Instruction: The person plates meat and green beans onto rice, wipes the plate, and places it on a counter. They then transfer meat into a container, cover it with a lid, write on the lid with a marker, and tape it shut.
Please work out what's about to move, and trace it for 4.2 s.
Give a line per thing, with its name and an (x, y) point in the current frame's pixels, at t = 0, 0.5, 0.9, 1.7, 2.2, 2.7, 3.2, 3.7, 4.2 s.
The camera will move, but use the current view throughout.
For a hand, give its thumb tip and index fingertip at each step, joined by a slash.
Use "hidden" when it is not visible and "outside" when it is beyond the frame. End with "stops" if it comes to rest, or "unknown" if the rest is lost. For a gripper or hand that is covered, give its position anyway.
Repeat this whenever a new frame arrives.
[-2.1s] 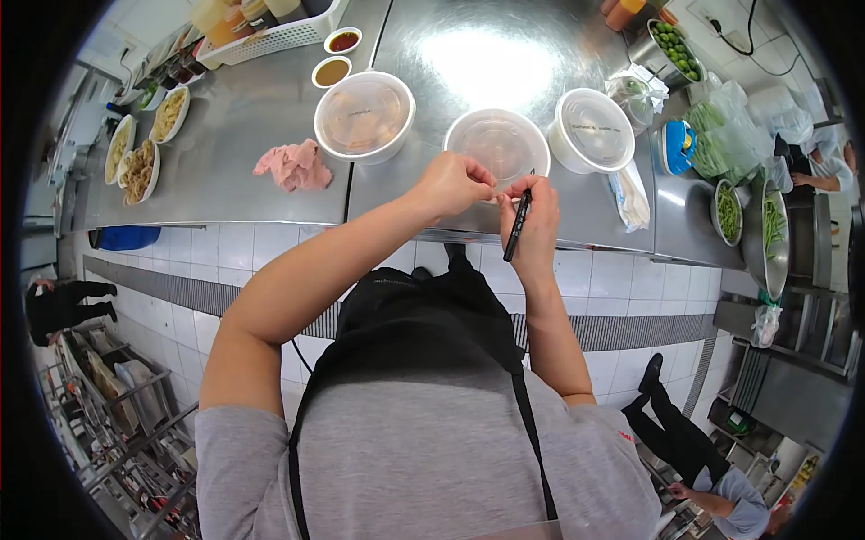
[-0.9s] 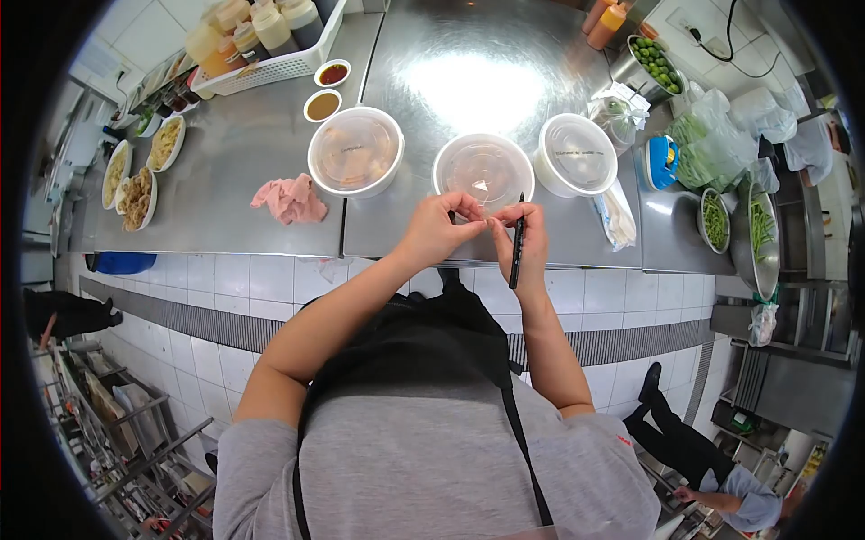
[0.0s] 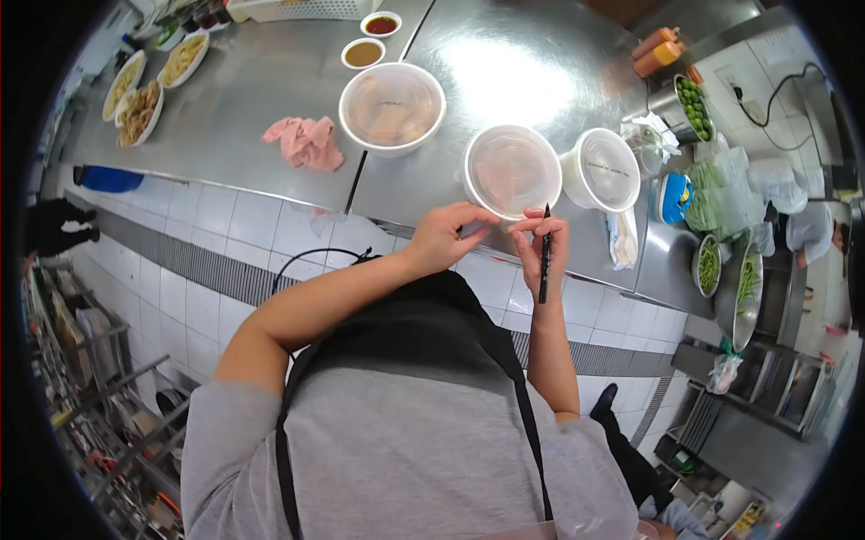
black marker pen: (545, 263) (556, 256) (565, 252) (563, 252) (554, 251) (544, 255) (549, 247) (570, 250) (552, 249)
strip of clear tape: (506, 224) (512, 225) (519, 221) (514, 214) (509, 216) (489, 214) (502, 202) (487, 212) (493, 211)
left hand: (484, 227)/(490, 216) (497, 233)/(497, 223) (510, 217)/(516, 215) (505, 209)/(509, 215) (507, 216)/(498, 210) (489, 219)/(481, 218) (495, 211)/(503, 204) (481, 204)/(482, 213) (493, 220)/(490, 227)
right hand: (514, 229)/(536, 227) (523, 222)/(544, 218) (532, 218)/(553, 213) (526, 212)/(550, 215) (519, 213)/(542, 214) (509, 217)/(533, 217) (519, 200)/(544, 204) (534, 205)/(557, 211) (509, 214)/(536, 213)

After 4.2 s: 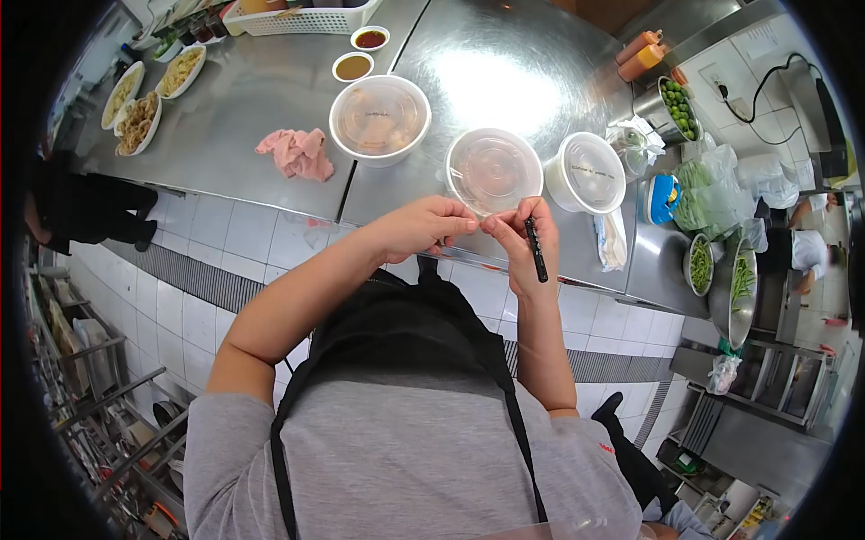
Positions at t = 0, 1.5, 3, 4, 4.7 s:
black marker pen: (535, 248) (540, 273) (524, 264) (530, 289) (502, 247)
strip of clear tape: (476, 213) (478, 205) (498, 181) (508, 185) (493, 175)
left hand: (476, 222)/(474, 229) (457, 177)/(463, 189) (496, 118)/(486, 120) (515, 93)/(510, 97) (491, 136)/(483, 140)
right hand: (492, 216)/(518, 214) (495, 231)/(523, 233) (504, 229)/(523, 237) (508, 250)/(530, 257) (496, 217)/(518, 227)

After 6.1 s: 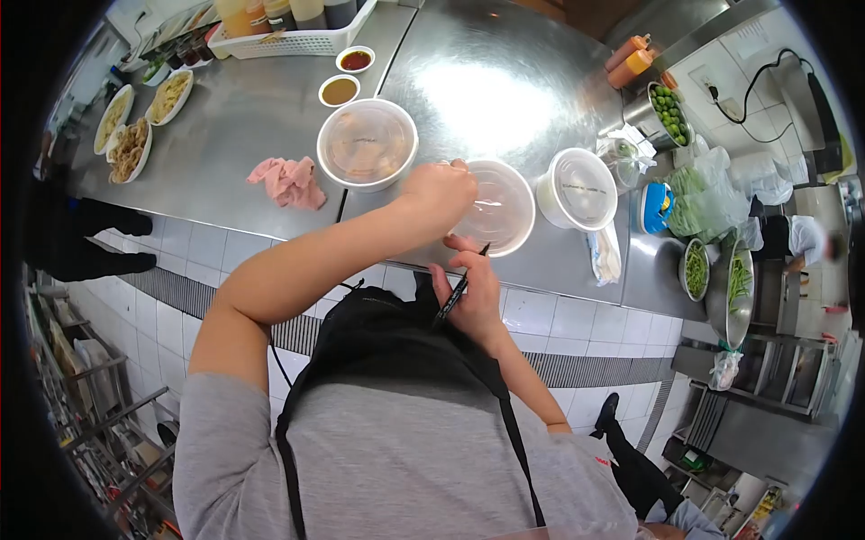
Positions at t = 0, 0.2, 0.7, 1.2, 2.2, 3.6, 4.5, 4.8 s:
black marker pen: (459, 288) (485, 269) (481, 267) (499, 266) (537, 204) (536, 208) (543, 211) (543, 212)
left hand: (450, 195)/(451, 185) (450, 190)/(454, 182) (437, 185)/(435, 181) (402, 208)/(406, 198) (473, 194)/(443, 214) stops
right hand: (439, 262)/(457, 254) (468, 245)/(486, 239) (468, 239)/(486, 233) (492, 235)/(509, 226) (494, 178)/(507, 203) (501, 186)/(514, 209) (509, 188)/(520, 210) (510, 189)/(520, 211)

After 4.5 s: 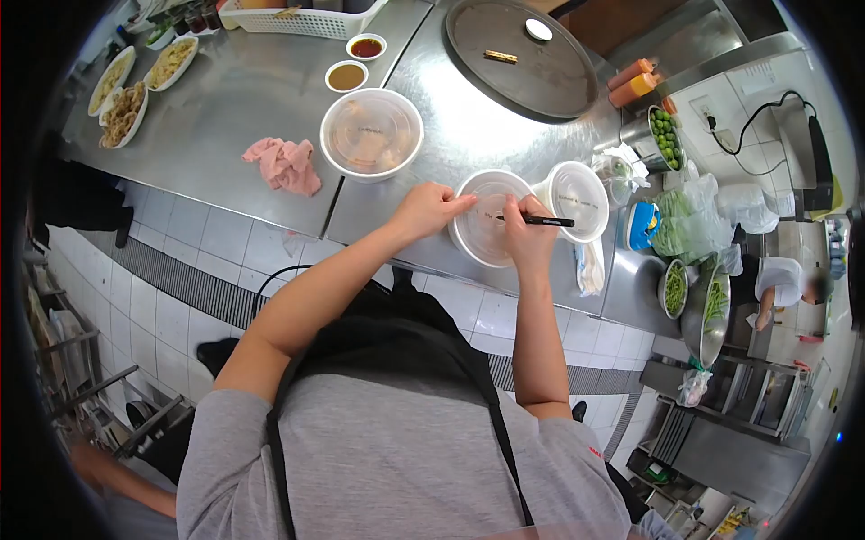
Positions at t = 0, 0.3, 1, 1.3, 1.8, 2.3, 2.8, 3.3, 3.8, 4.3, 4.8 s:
black marker pen: (541, 220) (541, 221) (543, 221) (562, 232) (493, 289) (520, 300) (509, 294) (498, 255) (496, 304) (663, 309) (828, 263)
lidded white tub of pinkish food: (493, 217) (493, 218) (492, 217) (492, 217) (501, 220) (501, 220) (496, 219) (511, 140) stops
lidded plastic tub of meat pieces: (372, 134) (372, 134) (372, 134) (372, 134) (372, 134) (372, 134) (383, 158) (387, 182) (492, 131) (542, 107) (557, 115)
strip of clear tape: (491, 216) (491, 217) (492, 217) (492, 216) (501, 221) (501, 221) (496, 219) (502, 155) hidden hidden hidden
left hand: (474, 197)/(446, 214) (473, 197)/(446, 214) (473, 196)/(444, 213) (457, 183)/(447, 190) (459, 321)/(465, 198) (352, 171)/(344, 167) (346, 179)/(334, 175) (346, 210)/(341, 198) (439, 147)/(434, 142) (496, 102)/(485, 100) (507, 209)/(490, 197)
right hand: (510, 195)/(518, 217) (510, 195)/(518, 218) (514, 199)/(522, 220) (536, 193)/(536, 211) (457, 240)/(434, 248) (517, 264)/(509, 263) (516, 258)/(509, 271) (502, 218)/(488, 216) (504, 275)/(495, 268) (674, 306)/(683, 299) (827, 266)/(831, 266)

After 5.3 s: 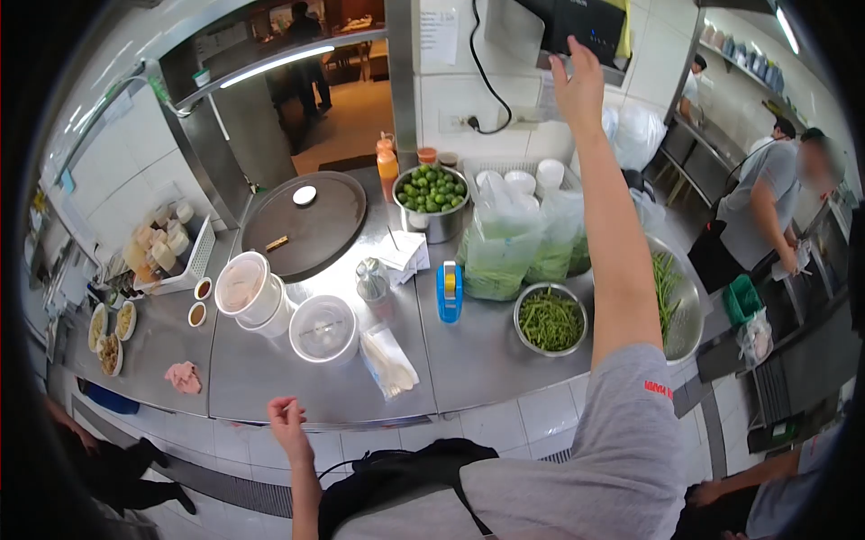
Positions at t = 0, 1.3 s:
left hand: (294, 399)/(291, 396) (502, 401)/(505, 375)
right hand: (558, 56)/(572, 39) (505, 388)/(503, 397)

